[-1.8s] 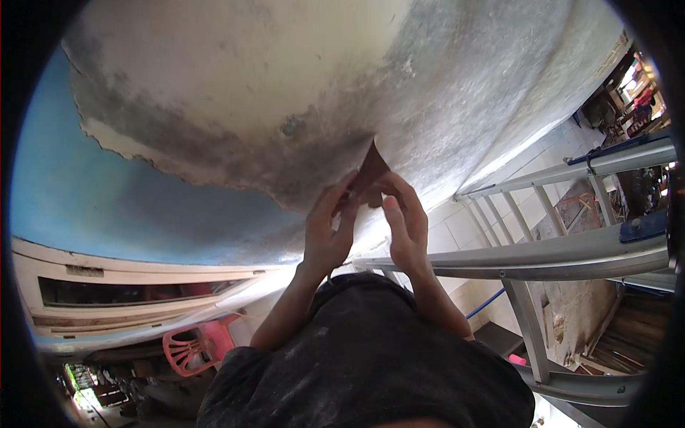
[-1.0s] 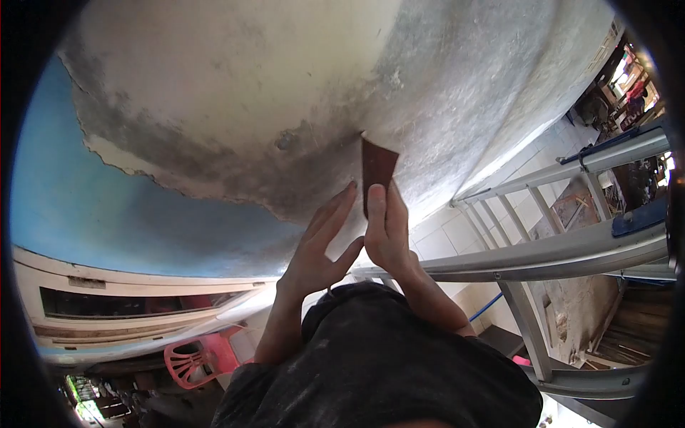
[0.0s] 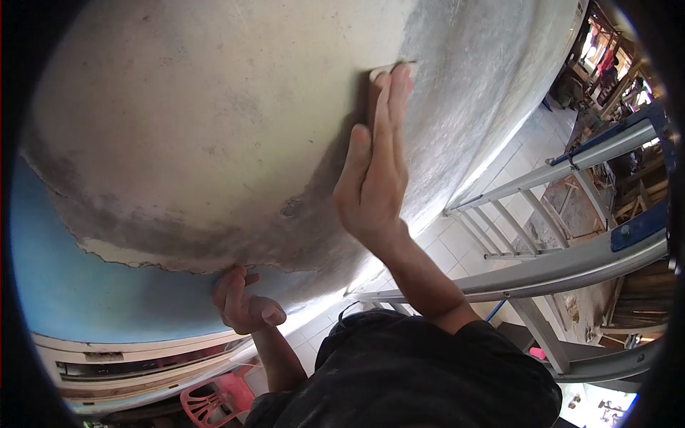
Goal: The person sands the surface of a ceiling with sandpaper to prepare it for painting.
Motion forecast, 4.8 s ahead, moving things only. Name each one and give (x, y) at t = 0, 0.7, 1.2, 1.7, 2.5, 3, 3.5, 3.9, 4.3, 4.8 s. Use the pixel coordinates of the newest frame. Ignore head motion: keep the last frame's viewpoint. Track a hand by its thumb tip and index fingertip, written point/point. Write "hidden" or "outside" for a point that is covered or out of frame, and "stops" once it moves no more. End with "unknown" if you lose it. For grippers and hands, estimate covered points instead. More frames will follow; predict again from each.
brown sandpaper sheet with beige backing: (387, 77) (356, 74) (304, 157) (307, 184) (352, 137) (370, 121) (320, 196) (318, 192) (314, 201) (366, 129)
left hand: (269, 313)/(233, 277) (273, 325)/(241, 287) (276, 321)/(242, 282) stops
right hand: (365, 130)/(386, 80) (326, 139)/(357, 70) (305, 201)/(300, 151) (308, 212)/(301, 171) (346, 170)/(361, 123) (357, 157)/(374, 112) (311, 218)/(311, 178) (307, 216)/(310, 175) (307, 223)/(310, 189) (330, 180)/(370, 121)

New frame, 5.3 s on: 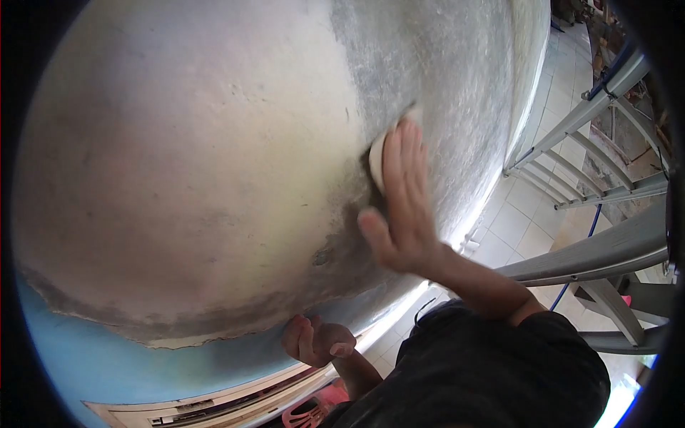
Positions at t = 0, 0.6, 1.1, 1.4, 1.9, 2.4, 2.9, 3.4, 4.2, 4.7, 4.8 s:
brown sandpaper sheet with beige backing: (385, 153) (358, 113) (360, 164) (346, 135) (352, 216) (379, 282) (221, 370) (143, 316) (185, 312) (140, 315) (188, 313)
left hand: (333, 350)/(304, 325) (339, 348)/(307, 326) (333, 350)/(304, 325) (334, 350)/(306, 326) (335, 347)/(305, 325) (382, 312)/(360, 290) (245, 366)/(206, 367) (180, 312)/(134, 293) (222, 306)/(194, 275) (173, 314)/(136, 287) (217, 307)/(186, 285)
right hand: (359, 210)/(392, 131) (327, 196)/(363, 94) (350, 208)/(351, 154) (342, 183)/(337, 125) (354, 241)/(341, 204) (394, 270)/(385, 269) (401, 283)/(389, 257) (416, 277)/(392, 266) (416, 253)/(389, 253) (432, 244)/(404, 248) (438, 237)/(409, 242)

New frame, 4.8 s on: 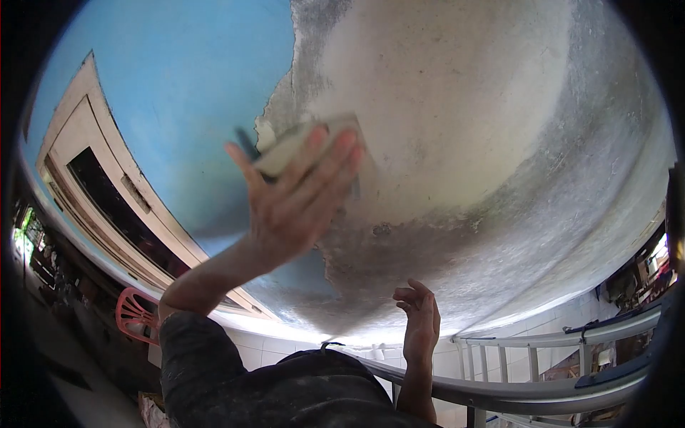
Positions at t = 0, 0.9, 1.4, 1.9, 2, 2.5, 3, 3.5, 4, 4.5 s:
brown sandpaper sheet with beige backing: (310, 152) (296, 165) (305, 82) (307, 115) (304, 168) (298, 132) (305, 138) (311, 193) (309, 187) (316, 150)
left hand: (326, 175)/(350, 145) (334, 190)/(329, 151) (348, 120)/(340, 62) (355, 150)/(339, 97) (358, 201)/(328, 145) (361, 183)/(314, 109) (370, 186)/(332, 117) (366, 223)/(328, 162) (363, 220)/(335, 166) (377, 190)/(336, 120)
right hand: (432, 295)/(411, 283) (445, 295)/(421, 283) (442, 298)/(419, 285) (443, 300)/(422, 287) (447, 299)/(426, 286) (442, 298)/(422, 287) (431, 297)/(417, 288) (441, 299)/(419, 315) (440, 297)/(419, 306) (440, 301)/(420, 307)

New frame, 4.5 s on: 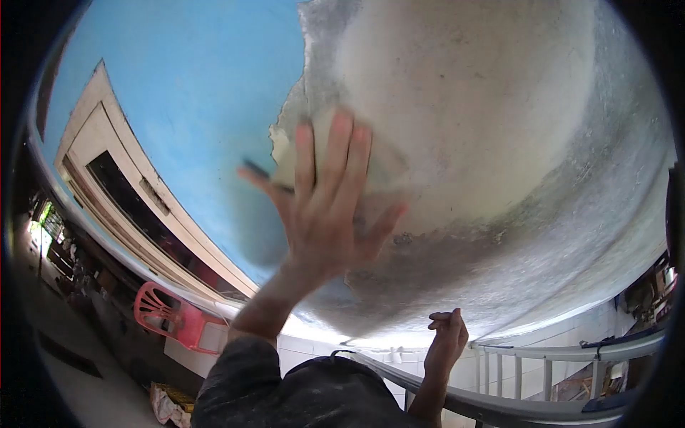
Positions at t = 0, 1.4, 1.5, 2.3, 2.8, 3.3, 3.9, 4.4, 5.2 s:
brown sandpaper sheet with beige backing: (334, 158) (358, 108) (353, 154) (362, 105) (354, 116) (351, 125) (356, 190) (362, 216) (354, 119)
left hand: (397, 200)/(353, 128) (404, 145)/(395, 85) (397, 184)/(387, 136) (405, 144)/(397, 80) (393, 156)/(387, 95) (382, 168)/(378, 116) (387, 220)/(383, 179) (383, 239)/(385, 204) (386, 167)/(374, 110)

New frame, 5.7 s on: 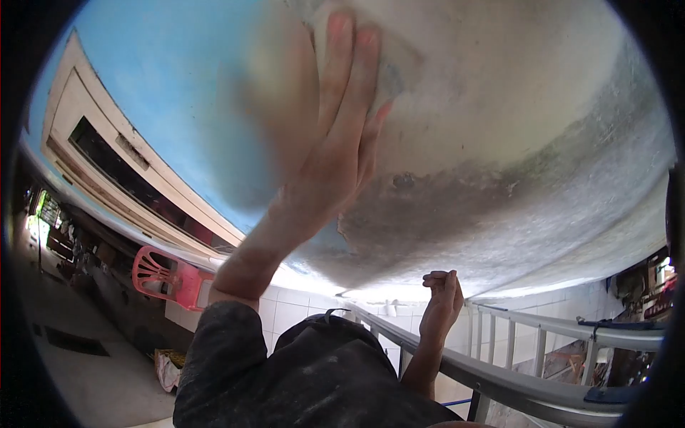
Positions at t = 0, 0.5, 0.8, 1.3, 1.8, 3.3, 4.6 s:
brown sandpaper sheet with beige backing: (348, 62) (329, 64) (321, 49) (304, 11) (318, 75) (364, 140) (352, 173)
left hand: (383, 105)/(364, 43) (366, 100)/(345, 35) (362, 101)/(344, 37) (351, 57)/outside (354, 121)/(339, 59) (390, 163)/(385, 115) (386, 198)/(379, 163)

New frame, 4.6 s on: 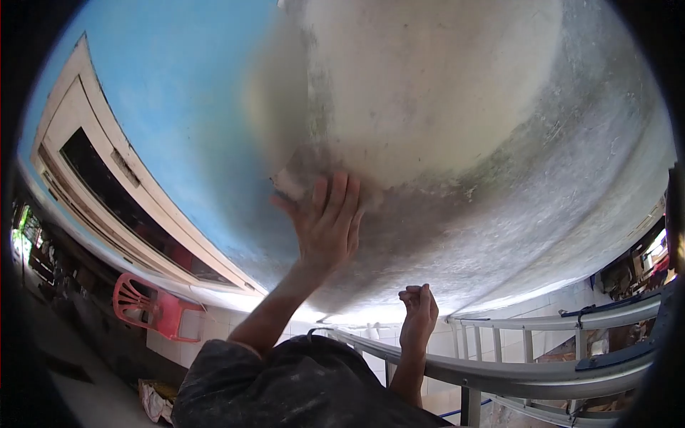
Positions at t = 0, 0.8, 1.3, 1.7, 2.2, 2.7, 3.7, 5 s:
brown sandpaper sheet with beige backing: (326, 190) (327, 201) (331, 195) (329, 200) (334, 194) (331, 171) (337, 164) (336, 185)
left hand: (358, 212)/(350, 180) (372, 224)/(341, 183) (380, 217)/(350, 176) (377, 224)/(344, 181) (380, 221)/(343, 171) (392, 207)/(350, 148) (389, 193)/(353, 135) (385, 219)/(347, 167)

